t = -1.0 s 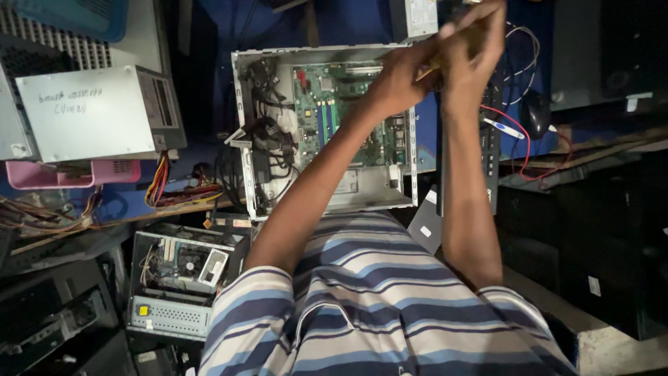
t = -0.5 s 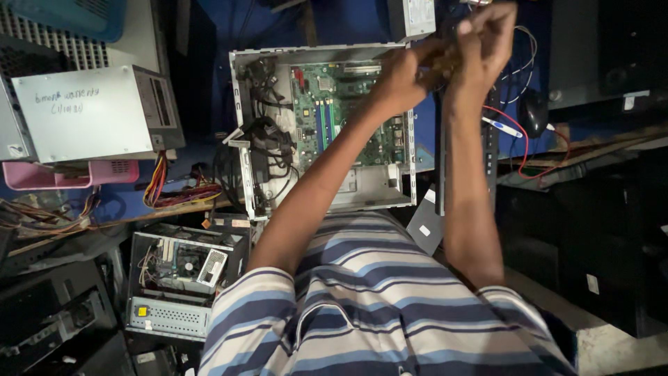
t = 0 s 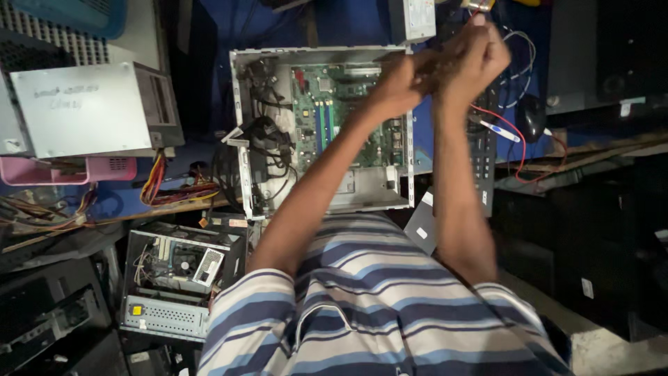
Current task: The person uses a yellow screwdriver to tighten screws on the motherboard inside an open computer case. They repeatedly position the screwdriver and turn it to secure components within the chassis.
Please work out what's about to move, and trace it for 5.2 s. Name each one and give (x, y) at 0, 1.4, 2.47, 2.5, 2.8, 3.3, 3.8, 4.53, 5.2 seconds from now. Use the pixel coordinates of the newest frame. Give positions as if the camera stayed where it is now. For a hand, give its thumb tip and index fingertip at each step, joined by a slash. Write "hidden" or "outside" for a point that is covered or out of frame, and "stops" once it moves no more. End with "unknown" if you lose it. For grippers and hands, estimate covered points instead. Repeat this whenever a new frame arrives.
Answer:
long yellow screwdriver: (436, 67) (443, 73) (450, 67) (450, 67) (439, 76) (528, 146) (479, 137) (482, 141) (502, 187)
left hand: (440, 79)/(447, 64) (436, 81)/(439, 73) (431, 85)/(433, 80) (431, 85)/(434, 80) (428, 87)/(436, 75) (348, 136)/(351, 129) (311, 162)/(315, 155) (312, 162)/(316, 156) (362, 131)/(365, 115)
right hand: (484, 17)/(464, 48) (453, 71)/(466, 50) (473, 27)/(464, 67) (475, 28)/(463, 68) (474, 30)/(457, 59) outside/(632, 168) (555, 134)/(539, 159) (561, 138)/(541, 160) outside/(634, 263)

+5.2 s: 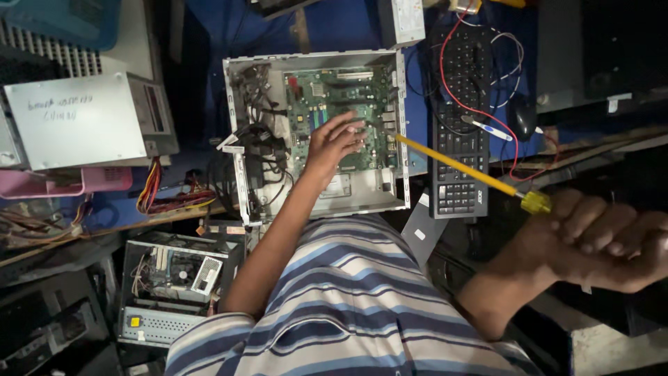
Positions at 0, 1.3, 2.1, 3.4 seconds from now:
long yellow screwdriver: (488, 180) (461, 178) (470, 176) (440, 185)
left hand: (351, 130)/(353, 115) (325, 139)/(328, 131) (321, 152)/(322, 144) (327, 179)/(328, 172)
right hand: outside/(616, 248) (646, 219)/(598, 234) (645, 187)/(604, 213) (505, 189)/(491, 184)

